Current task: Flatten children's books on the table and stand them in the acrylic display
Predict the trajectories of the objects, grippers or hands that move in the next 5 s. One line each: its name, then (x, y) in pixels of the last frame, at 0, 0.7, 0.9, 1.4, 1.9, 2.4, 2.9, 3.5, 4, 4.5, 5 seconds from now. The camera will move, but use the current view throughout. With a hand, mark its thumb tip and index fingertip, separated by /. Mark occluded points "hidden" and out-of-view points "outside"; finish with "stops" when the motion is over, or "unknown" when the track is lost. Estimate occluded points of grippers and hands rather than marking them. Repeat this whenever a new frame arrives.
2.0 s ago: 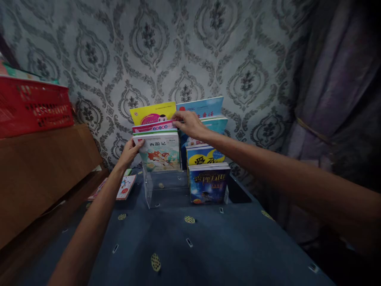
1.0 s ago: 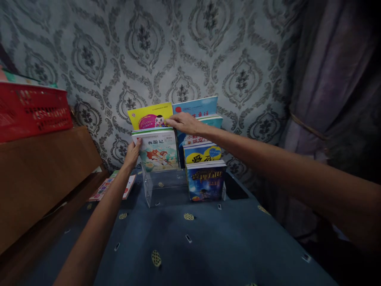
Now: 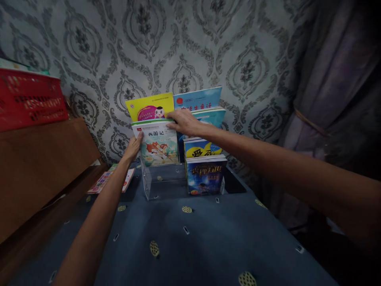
stack of green and white Journey to the West books: (157, 144) (157, 143) (158, 143) (158, 143) (158, 143) (158, 144) (158, 144) (158, 143) (151, 124) (150, 120) (153, 127)
stack of teal carp story books: (203, 127) (198, 132) (199, 132) (199, 132) (197, 133) (203, 133) (198, 134) stops
left hand: (142, 131)/(148, 134) (142, 131)/(141, 131) (143, 132)/(143, 130) (142, 132)/(141, 130) (144, 135)/(143, 133) (146, 137)/(145, 133) (144, 139)/(145, 135) (145, 137)/(146, 134) (143, 134)/(145, 131) (144, 135)/(142, 128) (148, 139)/(149, 135)
right hand: (167, 124)/(164, 120) (190, 120)/(186, 113) (193, 120)/(189, 112) (195, 122)/(186, 111) (198, 123)/(193, 110) (178, 131)/(167, 119) (156, 128)/(157, 121) (156, 127)/(157, 120) (152, 103)/(152, 96) (154, 97)/(154, 89) (154, 106)/(154, 98)

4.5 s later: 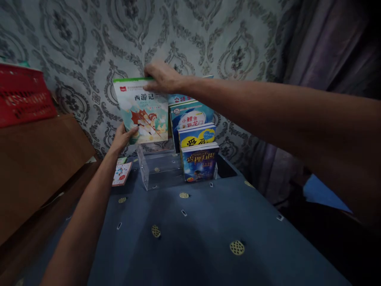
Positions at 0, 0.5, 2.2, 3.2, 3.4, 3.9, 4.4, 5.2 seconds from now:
stack of green and white Journey to the West books: (145, 112) (148, 119) (150, 120) (151, 122) (152, 123) (153, 131) (154, 135) (151, 136)
left hand: (139, 128)/(137, 122) (144, 132)/(144, 128) (141, 137)/(139, 133) (142, 137)/(140, 133) (143, 138)/(141, 135) (140, 131)/(139, 136) (134, 127)/(138, 133) (133, 129)/(138, 132)
right hand: (146, 88)/(146, 80) (148, 97)/(147, 90) (150, 103)/(150, 94) (152, 104)/(153, 94) (151, 105)/(153, 97) (153, 113)/(154, 108) (152, 119)/(151, 113) (155, 114)/(151, 113)

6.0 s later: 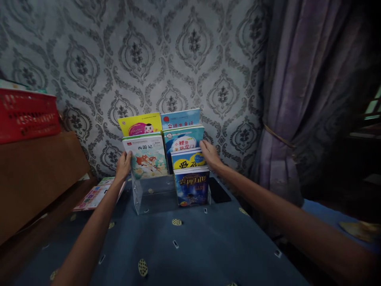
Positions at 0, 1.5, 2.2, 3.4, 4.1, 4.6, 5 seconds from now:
right hand: (199, 141)/(196, 143) (163, 137)/(157, 131) unknown

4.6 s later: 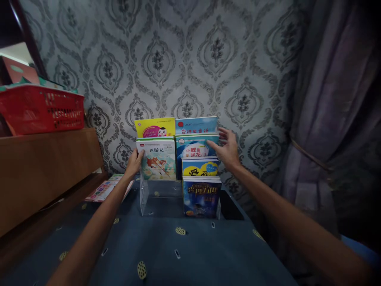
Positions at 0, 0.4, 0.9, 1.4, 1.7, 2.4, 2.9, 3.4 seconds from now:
right hand: (206, 141)/(214, 131) (203, 146)/(205, 142) (207, 150)/(208, 147) (202, 148)/(205, 140) (195, 144)/(197, 134) (196, 143)/(196, 134) (177, 142)/(174, 137) (176, 149)/(174, 143)

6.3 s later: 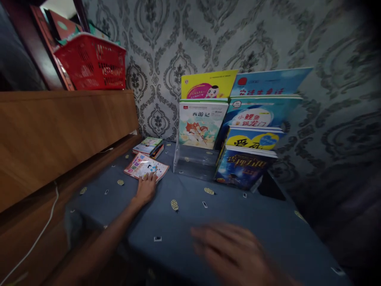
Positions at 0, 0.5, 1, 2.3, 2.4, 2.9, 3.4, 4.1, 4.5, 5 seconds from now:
pink-bordered hidden picture book: (146, 168) (171, 202) (207, 232) (204, 227) (204, 227) (204, 227) (204, 224) (203, 224) (201, 221) (201, 217)
left hand: (154, 182)/(157, 175) (171, 226)/(177, 212) (180, 266)/(197, 246) (183, 195)/(187, 189) (183, 195)/(187, 189) (183, 195)/(187, 189) (183, 196)/(187, 190) (183, 196)/(187, 190) (183, 193)/(188, 188) (193, 205)/(199, 201)

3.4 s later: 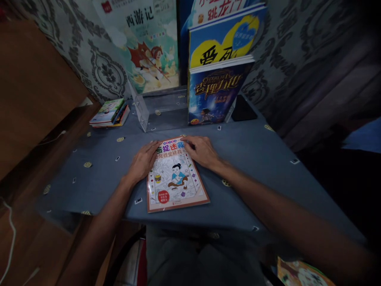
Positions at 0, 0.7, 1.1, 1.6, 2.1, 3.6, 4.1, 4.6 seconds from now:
pink-bordered hidden picture book: (175, 173) (175, 173) (172, 170) (170, 166) (170, 167) (180, 158) stops
left hand: (156, 153)/(161, 145) (156, 153)/(161, 145) (157, 150)/(162, 142) (168, 157)/(175, 151) (189, 208)/(201, 197) (161, 131)/(162, 134) (158, 130)/(163, 136) (155, 130)/(163, 132)
right hand: (184, 143)/(178, 141) (184, 146)/(177, 143) (183, 147)/(178, 146) (181, 150)/(177, 149) (183, 150)/(179, 150) unknown

